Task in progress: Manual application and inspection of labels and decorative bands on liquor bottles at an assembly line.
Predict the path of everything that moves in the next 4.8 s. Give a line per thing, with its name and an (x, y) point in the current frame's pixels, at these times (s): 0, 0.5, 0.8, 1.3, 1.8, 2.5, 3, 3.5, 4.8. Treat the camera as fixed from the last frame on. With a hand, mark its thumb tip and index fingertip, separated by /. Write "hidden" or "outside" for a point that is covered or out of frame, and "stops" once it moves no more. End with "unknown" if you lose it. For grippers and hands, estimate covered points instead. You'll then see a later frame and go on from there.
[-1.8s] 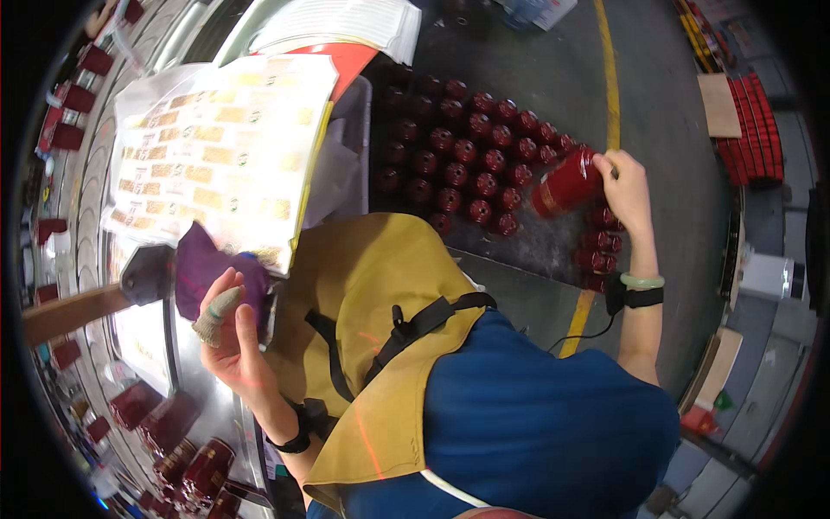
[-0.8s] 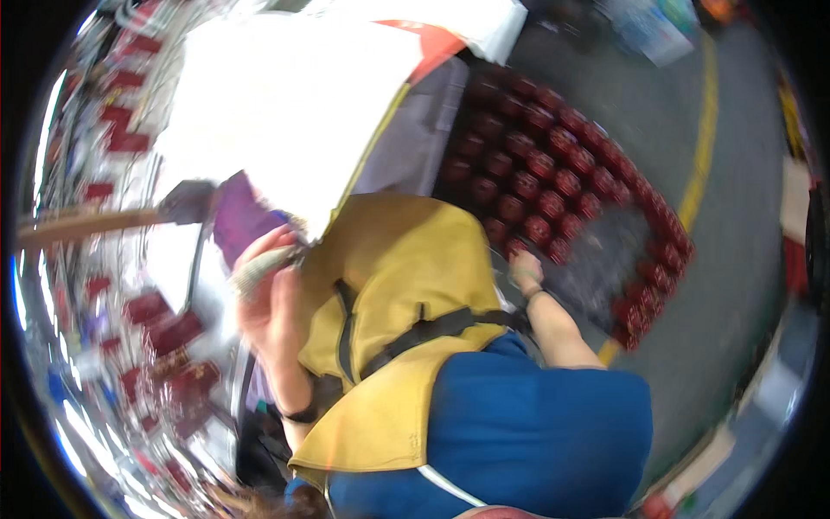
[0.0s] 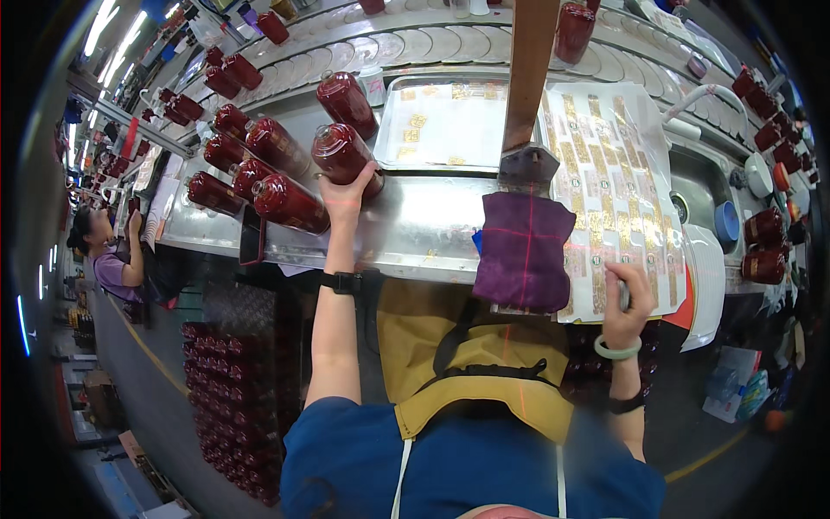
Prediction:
red liquor bottle: (346, 160) (518, 232) (551, 236) (541, 219) (538, 213) (532, 213) (530, 212) (534, 213) (542, 204)
gold lettering decal: (468, 91) (468, 91) (468, 91) (468, 91) (468, 91) (468, 91) (491, 89) hidden (535, 196)
small dark scraper: (624, 296) (552, 294) (567, 291) (556, 272) (554, 276) (557, 276) (560, 276) (561, 278) (575, 189)
left hand: (370, 167)/(330, 153) (500, 228)/(511, 217) (510, 227)/(530, 231) (513, 221)/(509, 203) (478, 169)/(470, 145) (436, 157)/(418, 141) (489, 102)/(480, 95) (493, 96)/(487, 91) (534, 217)/(506, 177)
right hand: (613, 276)/(610, 267) (509, 309)/(556, 228) (520, 307)/(575, 229) (524, 282)/(569, 214) (524, 282)/(566, 215) (526, 282)/(568, 218) (526, 285)/(570, 221) (528, 286)/(570, 221) (538, 187)/(544, 170)

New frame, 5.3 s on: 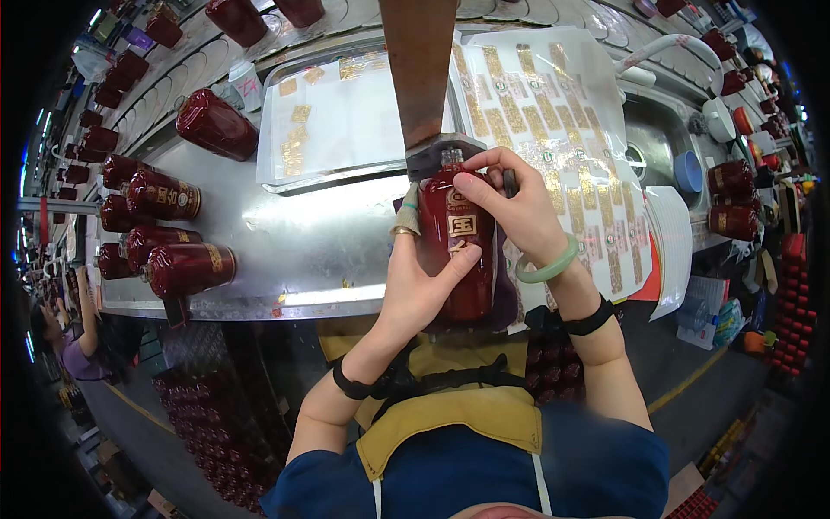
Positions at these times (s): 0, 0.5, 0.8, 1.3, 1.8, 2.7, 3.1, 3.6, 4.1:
small dark scraper: (510, 183) (511, 184) (510, 185) (522, 227) (519, 231) (518, 216) (518, 225) stops
left hand: (473, 247)/(435, 193) (476, 252)/(434, 195) (473, 251)/(430, 196) (448, 227)/(427, 186) (450, 228)/(426, 187) stops
right hand: (457, 185)/(466, 174) (454, 190)/(468, 174) (455, 188)/(468, 175) (478, 221)/(489, 180) (471, 231)/(489, 182) (469, 212)/(484, 177) (466, 227)/(487, 180) stops

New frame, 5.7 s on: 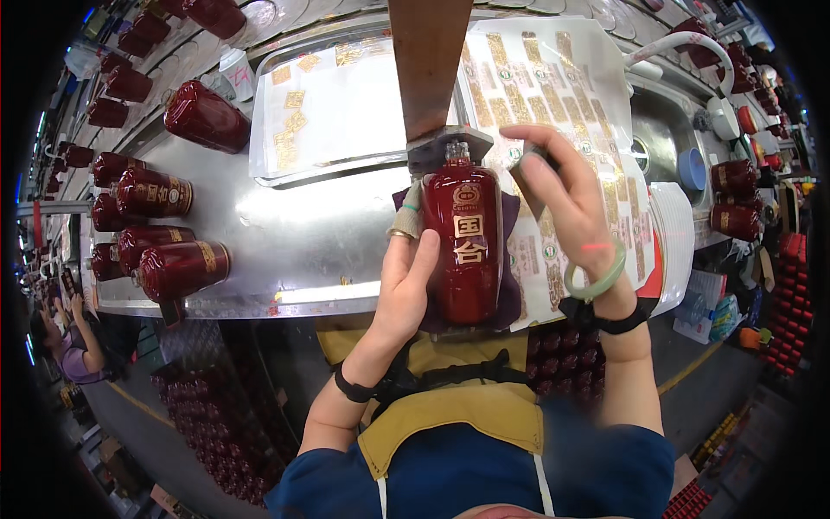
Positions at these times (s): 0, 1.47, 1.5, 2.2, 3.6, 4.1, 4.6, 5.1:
small dark scraper: (533, 156) (528, 238) (528, 239) (526, 207) (518, 186) (516, 187) (518, 187) (521, 158)
right hand: (522, 164)/(507, 137) (476, 258)/(500, 181) (476, 257)/(500, 180) (494, 232)/(511, 158) (473, 188)/(486, 165) (482, 183)/(489, 165) (488, 183)/(491, 169) (507, 162)/(510, 134)

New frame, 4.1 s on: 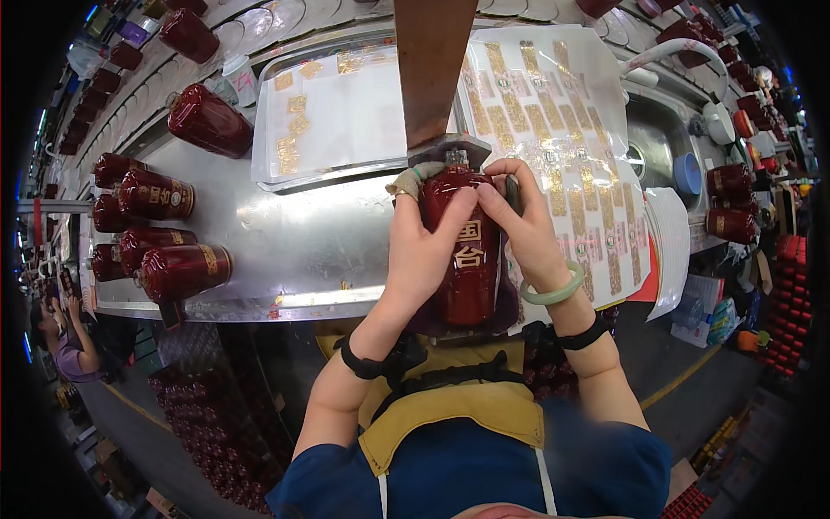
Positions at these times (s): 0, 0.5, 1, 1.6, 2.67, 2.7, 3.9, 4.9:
small dark scraper: (512, 193) (514, 194) (516, 166) (505, 177) (514, 212) (513, 213) (518, 199) (490, 159)
left hand: (452, 189)/(447, 174) (448, 190)/(444, 172) (474, 214)/(445, 171) (471, 221)/(441, 177) (446, 206)/(439, 176) (447, 206)/(439, 176) (462, 200)/(450, 173) (438, 234)/(447, 174)
right hand: (479, 190)/(486, 172) (485, 190)/(488, 176) (503, 169)/(506, 143) (485, 191)/(494, 160) (467, 219)/(480, 187) (468, 218)/(480, 186) (478, 195)/(485, 176) (522, 173)/(512, 151)

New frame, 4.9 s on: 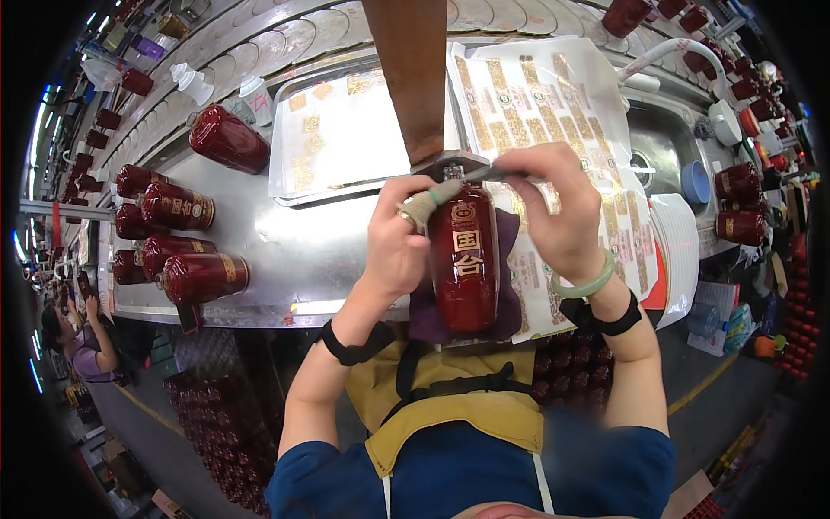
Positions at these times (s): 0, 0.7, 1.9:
left hand: (438, 244)/(449, 188) (354, 268)/(398, 200) (430, 344)/(445, 260)
right hand: (517, 184)/(506, 164) (475, 264)/(453, 258) (640, 143)/(637, 144)

